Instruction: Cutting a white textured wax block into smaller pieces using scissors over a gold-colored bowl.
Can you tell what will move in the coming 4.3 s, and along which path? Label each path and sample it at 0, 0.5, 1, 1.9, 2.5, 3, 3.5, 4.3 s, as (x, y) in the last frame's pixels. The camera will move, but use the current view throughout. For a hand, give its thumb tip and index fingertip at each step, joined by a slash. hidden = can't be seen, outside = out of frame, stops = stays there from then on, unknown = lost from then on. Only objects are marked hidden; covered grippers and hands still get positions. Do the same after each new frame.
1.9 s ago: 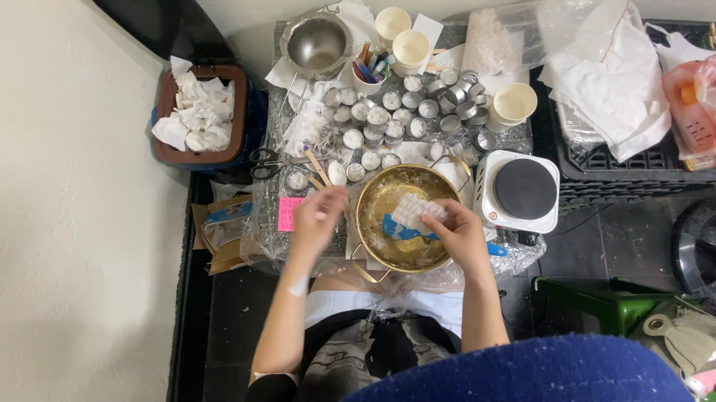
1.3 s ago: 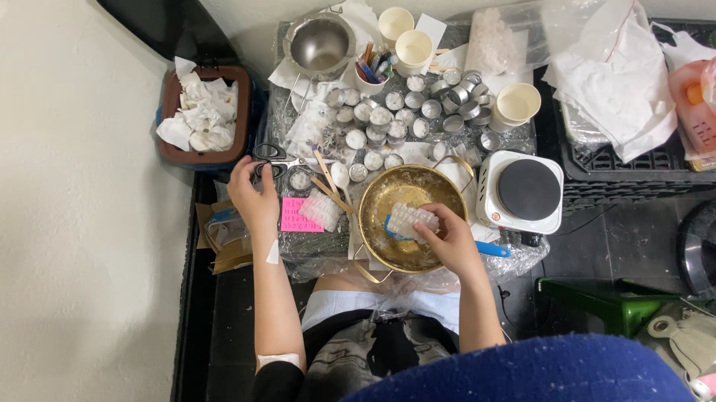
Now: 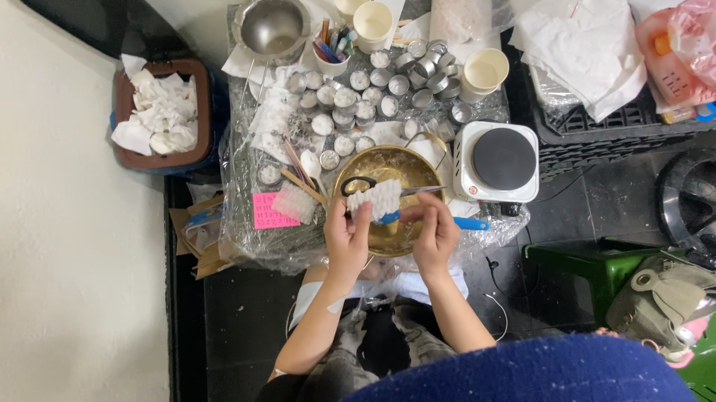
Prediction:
large white textured wax block: (375, 200) (370, 205) (362, 218) (354, 227) (366, 225) (373, 217) (366, 220) (354, 219)
black-handled scissors: (386, 191) (389, 194) (432, 188) (417, 202) (444, 199) (444, 200) (438, 201) (416, 255)
left hand: (367, 203)/(365, 202) (357, 207)/(358, 195) (353, 217)/(354, 192) (341, 225)/(339, 217) (357, 221)/(353, 213) (368, 218)/(363, 204) (378, 223)/(373, 209) (362, 219)/(360, 209)
right hand: (427, 208)/(420, 197) (385, 214)/(383, 198) (434, 188)/(439, 157) (395, 227)/(396, 197) (417, 232)/(422, 204) (409, 222)/(423, 205) (408, 219)/(419, 205) (417, 284)/(408, 267)

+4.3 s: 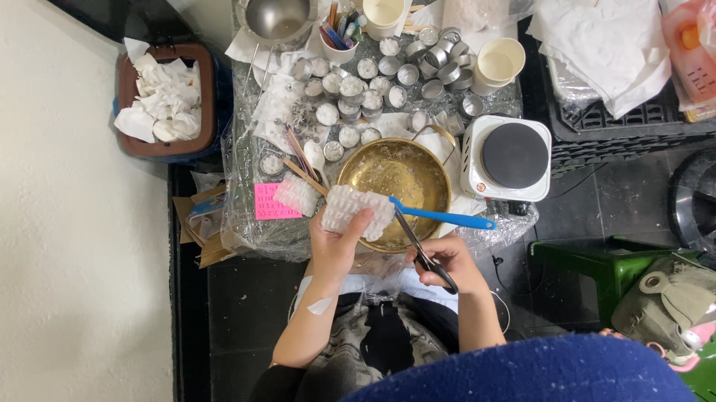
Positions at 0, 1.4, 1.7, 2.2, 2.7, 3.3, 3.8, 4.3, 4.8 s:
large white textured wax block: (358, 212) (355, 208) (356, 207) (356, 205) (357, 203) (349, 162) (381, 193) (388, 192) (389, 190)
black-handled scissors: (421, 251) (422, 257) (424, 254) (423, 255) (423, 254) (440, 259) (445, 262) (440, 265) (435, 261)
left hand: (366, 213)/(364, 203) (371, 213)/(372, 201) (372, 213)/(375, 202) (370, 209)/(373, 198) (373, 207)/(377, 194) (368, 176)/(357, 148) (386, 202)/(391, 196) (396, 205)/(399, 196) (398, 204)/(396, 195)
right hand: (420, 281)/(412, 262) (420, 280)/(421, 256) (423, 273)/(427, 251) (422, 271)/(425, 248) (420, 270)/(424, 248) (436, 293)/(427, 257) (443, 290)/(434, 256) (439, 294)/(429, 265) (435, 290)/(427, 267)

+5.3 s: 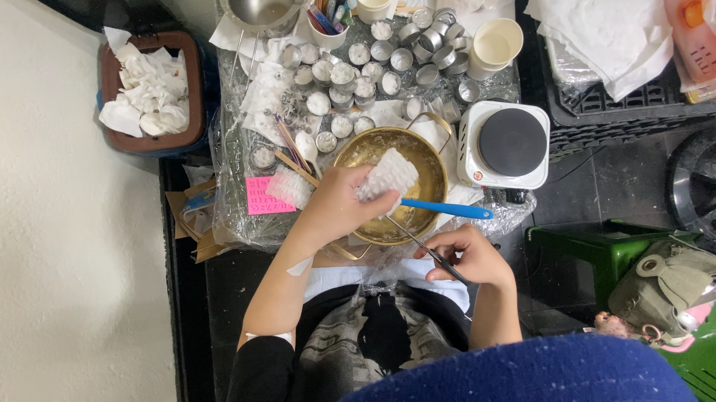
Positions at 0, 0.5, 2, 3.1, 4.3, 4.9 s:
black-handled scissors: (428, 250) (426, 248) (440, 215) (402, 244) stops
small white wax fragment: hidden hidden (377, 197) (389, 210) (386, 202) (380, 197)
left hand: (397, 194)/(389, 183) (393, 190)/(391, 188) (373, 200)/(373, 193) (388, 218)/(385, 206) (384, 208)/(377, 189) (382, 208)/(377, 203)
right hand: (428, 280)/(422, 257) (419, 273)/(417, 255) (423, 238)/(422, 220) (400, 282)/(385, 253) (393, 275)/(387, 248) (389, 275)/(387, 252)

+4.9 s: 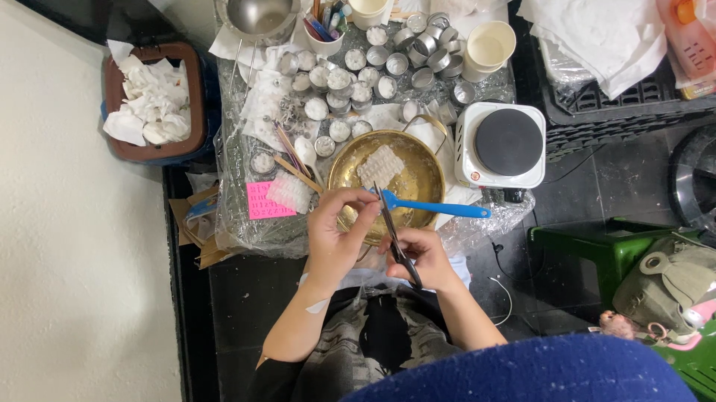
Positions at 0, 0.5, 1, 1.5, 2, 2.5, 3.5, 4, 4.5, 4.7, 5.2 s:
left hand: (379, 208)/(373, 203) (368, 204)/(356, 182) (372, 214)/(351, 187) (371, 211)/(365, 201) (374, 211)/(368, 202) (376, 213)/(372, 206) (358, 206)/(358, 191) (363, 206)/(353, 190) (367, 206)/(358, 192) (366, 208)/(356, 195) (363, 201)/(355, 189)

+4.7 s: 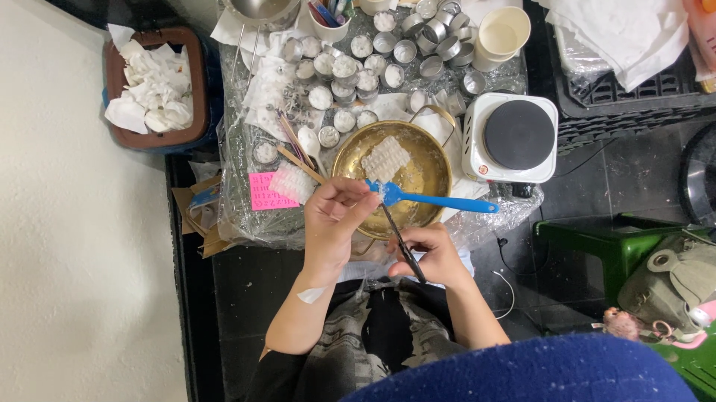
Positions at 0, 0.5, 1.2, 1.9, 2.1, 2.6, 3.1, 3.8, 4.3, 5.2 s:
large white textured wax block: (386, 159) (386, 159) (386, 159) (386, 159) (386, 159) (386, 161) (372, 167) (362, 190) (365, 193) (364, 198)
black-handled scissors: (399, 239) (407, 233) (415, 227) (422, 217) (428, 217) (442, 209) (439, 207) (416, 232) (415, 236) (419, 241)
left hand: (372, 203)/(362, 189) (369, 196)/(362, 183) (378, 200)/(369, 173) (267, 154)/(257, 145) (267, 153)/(258, 143) (385, 183)/(378, 142) (383, 178)/(382, 167) (374, 204)/(376, 197) (377, 209)/(380, 196) (378, 211)/(378, 198)
right hand: (388, 273)/(394, 252) (405, 270)/(394, 248) (403, 260)/(400, 237) (404, 239)/(405, 224) (409, 237)/(410, 222) (421, 228)/(421, 217) (417, 227)/(418, 217) (412, 267)/(407, 247) (410, 271)/(408, 254) (410, 271)/(412, 252)

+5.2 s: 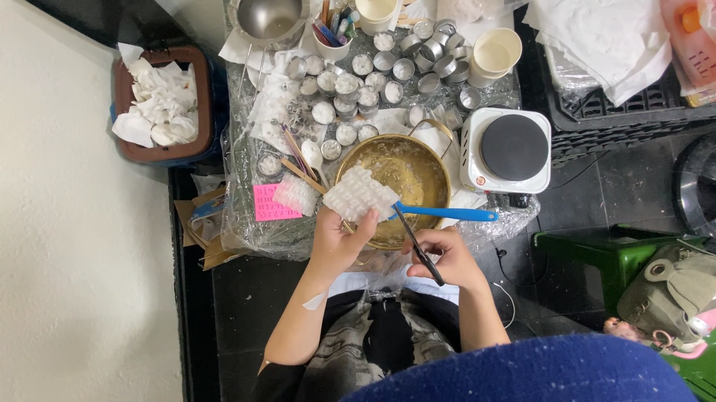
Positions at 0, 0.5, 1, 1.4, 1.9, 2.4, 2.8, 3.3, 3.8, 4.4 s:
large white textured wax block: (361, 197) (360, 202) (370, 211) (372, 212) (375, 215) (379, 219) (381, 221) (372, 221) (371, 219) (374, 176)
black-handled scissors: (415, 243) (425, 247) (425, 251) (421, 251) (422, 252) (426, 252) (427, 254) (436, 261) (435, 263) (422, 239)
left hand: (375, 213)/(375, 200) (371, 222)/(376, 204) (372, 230)/(378, 214) (374, 231)/(381, 213) (375, 233)/(384, 214) (378, 237)/(388, 218) (377, 238)/(389, 220) (385, 239)/(380, 226) (384, 237)/(383, 226) (388, 199)/(369, 173)
right hand: (407, 273)/(408, 255) (419, 280)/(417, 258) (417, 282)/(416, 261) (415, 283)/(413, 264) (417, 284)/(415, 266) (422, 286)/(416, 265) (423, 286)/(418, 267) (439, 297)/(433, 274) (432, 293)/(433, 274) (408, 262)/(415, 245)

